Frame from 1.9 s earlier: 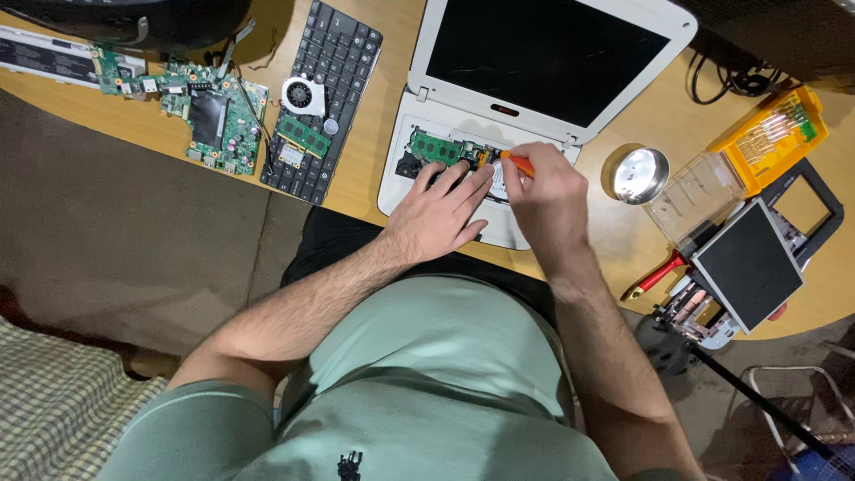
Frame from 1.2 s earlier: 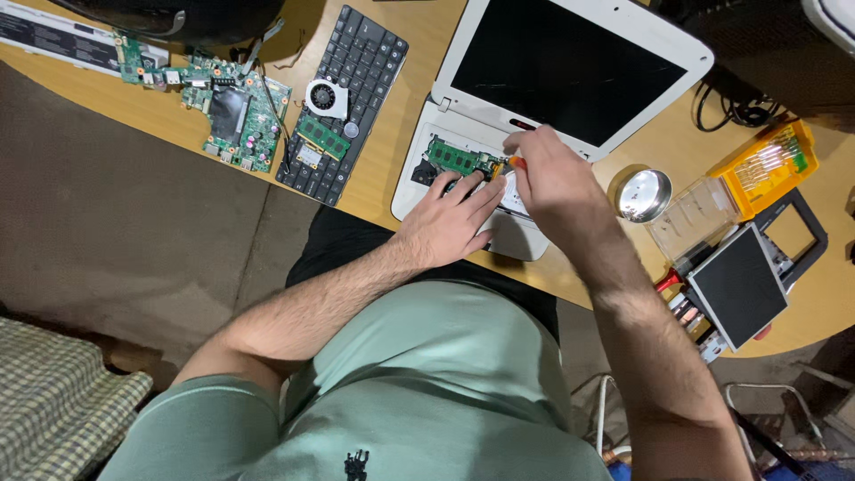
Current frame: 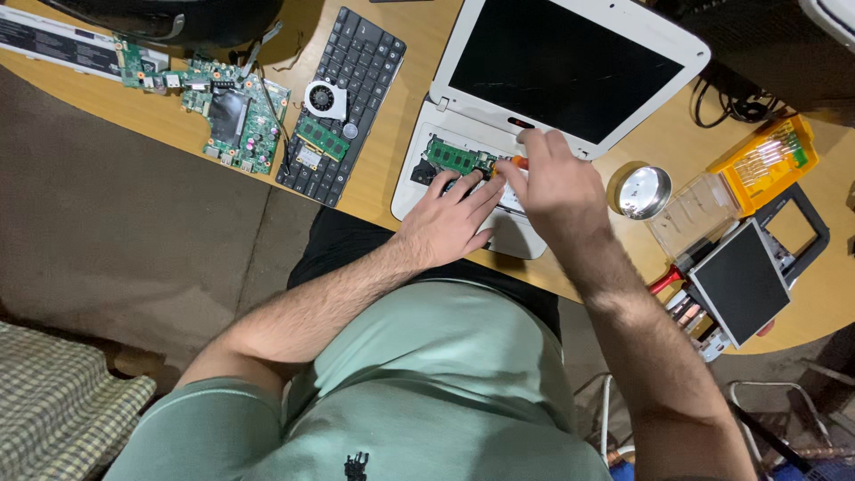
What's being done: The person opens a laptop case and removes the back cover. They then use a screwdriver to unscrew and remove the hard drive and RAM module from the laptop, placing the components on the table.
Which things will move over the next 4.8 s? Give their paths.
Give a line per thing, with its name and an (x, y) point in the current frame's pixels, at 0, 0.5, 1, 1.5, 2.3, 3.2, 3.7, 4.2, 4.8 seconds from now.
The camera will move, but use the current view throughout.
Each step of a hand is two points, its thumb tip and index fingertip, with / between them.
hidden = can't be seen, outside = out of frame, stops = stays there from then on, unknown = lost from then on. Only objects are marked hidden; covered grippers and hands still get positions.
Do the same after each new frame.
orange-handled screwdriver: (518, 163) (530, 171) (532, 178) (532, 178) (552, 190) (539, 272) (543, 269) (560, 206) (542, 183)
left hand: (489, 236)/(499, 197) (494, 234)/(502, 197) (496, 215)/(495, 194) (497, 212)/(497, 191) (488, 198)/(489, 182) (637, 231)/(617, 226) (558, 248)/(547, 244) (488, 200)/(489, 187) (499, 204)/(498, 177)
right hand: (502, 169)/(524, 149) (522, 176)/(525, 166) (524, 181)/(529, 171) (525, 183)/(528, 169) (533, 192)/(549, 174) (530, 268)/(534, 260) (535, 266)/(536, 268) (549, 202)/(546, 202) (518, 175)/(536, 180)

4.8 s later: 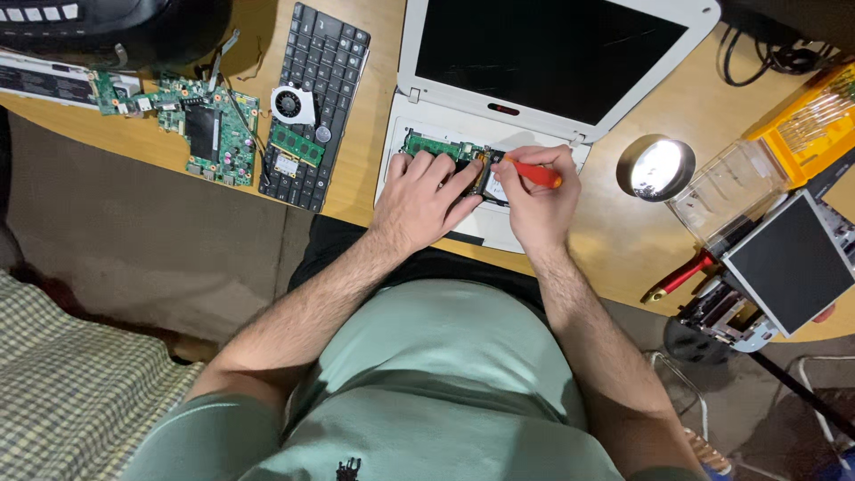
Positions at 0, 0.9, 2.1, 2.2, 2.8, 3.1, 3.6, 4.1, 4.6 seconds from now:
orange-handled screwdriver: (532, 172) (528, 176) (549, 179) (577, 187) (558, 201) (576, 206) (591, 213) (607, 315) (612, 349)
hard drive with orange ribbon connector: (502, 180) (502, 180) (502, 180) (502, 180) (502, 180) (525, 183) (534, 192) (537, 279) (538, 321)
left hand: (482, 201)/(479, 171) (482, 201)/(478, 171) (479, 199)/(478, 170) (480, 199)/(477, 172) (485, 212)/(470, 176) (489, 217)/(467, 179) (486, 218)/(468, 186) (495, 262)/(497, 241) (481, 305)/(491, 293)
right hand: (504, 166)/(525, 170) (498, 169)/(520, 173) (522, 171)/(544, 174) (552, 173)/(572, 177) (542, 197)/(558, 214) (563, 193)/(565, 208) (555, 194)/(579, 173) (569, 284)/(596, 264) (577, 311)/(603, 290)

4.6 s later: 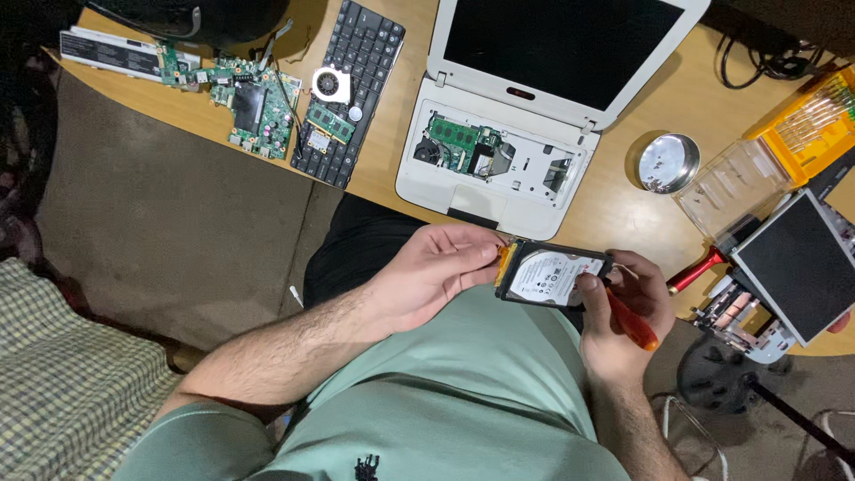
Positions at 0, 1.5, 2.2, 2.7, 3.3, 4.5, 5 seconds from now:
orange-handled screwdriver: (625, 315) (625, 312) (595, 274) (532, 233) (501, 210) (616, 232) (591, 220)
hard drive with orange ribbon connector: (552, 277) (554, 271) (545, 231) (477, 206) (356, 46) (358, 27) (358, 27)
left hand: (497, 256)/(507, 247) (518, 270)/(521, 252) (533, 272)/(529, 215) (462, 219)/(462, 207) (327, 57)/(322, 41) (404, 146)/(398, 129) (409, 167)/(406, 150)
right hand: (590, 277)/(615, 259) (604, 284)/(614, 274) (559, 251)/(556, 239) (489, 223)/(486, 221) (462, 206)/(450, 202) (585, 223)/(574, 218) (558, 224)/(575, 214)

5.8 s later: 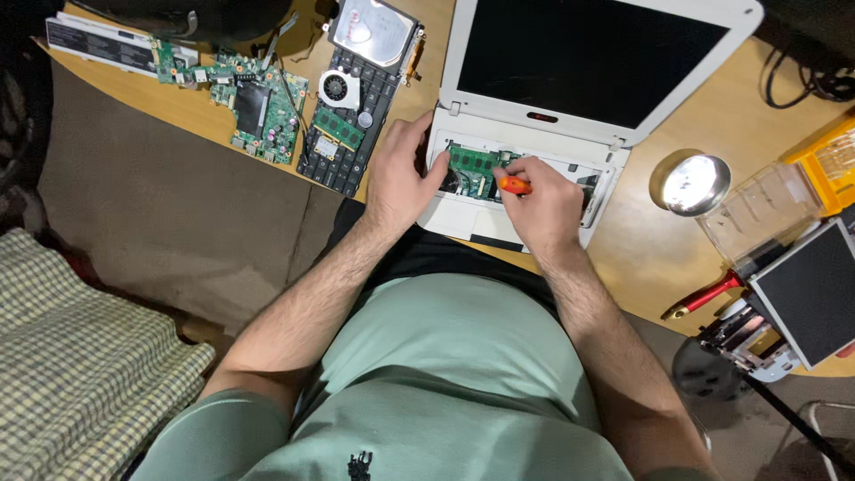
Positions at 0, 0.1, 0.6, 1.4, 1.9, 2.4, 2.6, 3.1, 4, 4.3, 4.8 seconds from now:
orange-handled screwdriver: (514, 184) (514, 189) (515, 188) (514, 189) (510, 183) (513, 186) (510, 192) (511, 189) (520, 187) (459, 192) (465, 193)
green RAM module: (472, 160) (472, 160) (472, 160) (472, 160) (472, 160) (472, 160) (472, 160) (471, 162) (450, 210) (406, 186) (414, 194)
left hand: (446, 160)/(432, 120) (444, 160)/(432, 120) (442, 164)/(432, 120) (443, 168)/(430, 120) (443, 168)/(429, 126) (441, 168)/(432, 123) (446, 177)/(441, 162) (450, 175)/(446, 168) (442, 231)/(445, 217) (419, 214)/(419, 207) (359, 157)/(315, 125)
right hand: (500, 180)/(507, 179) (500, 181)/(507, 184) (502, 179)/(511, 182) (501, 179)/(510, 183) (498, 180)/(510, 180) (500, 180)/(508, 179) (498, 185)/(502, 180) (492, 185)/(496, 181) (479, 200)/(485, 194) (426, 209)/(437, 197) (431, 211)/(440, 204)

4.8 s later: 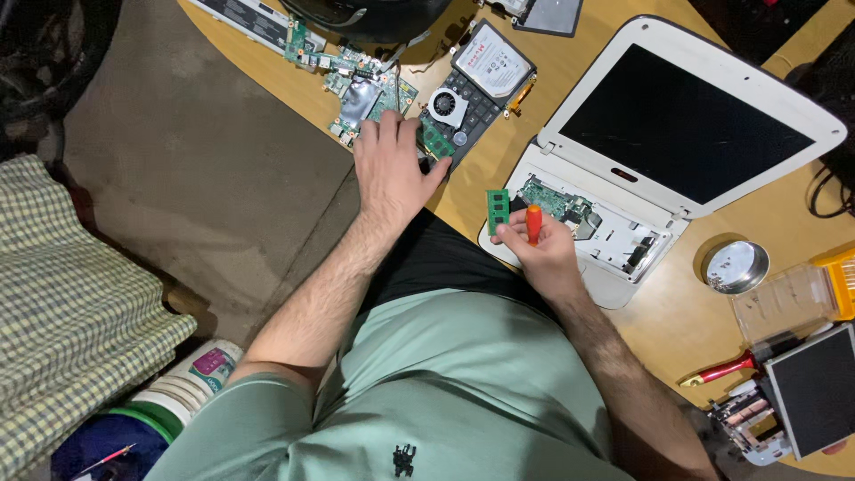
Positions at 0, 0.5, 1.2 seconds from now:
orange-handled screwdriver: (534, 224) (533, 206) (498, 178)
green RAM module: (498, 214) (495, 195) (448, 116)
green RAM module: (436, 139) (434, 135) (437, 108)
left hand: (446, 169)/(417, 131) (430, 146)/(417, 119) (430, 118)/(426, 88)
right hand: (499, 233)/(506, 229) (497, 215)/(504, 209) (471, 188)/(489, 203)

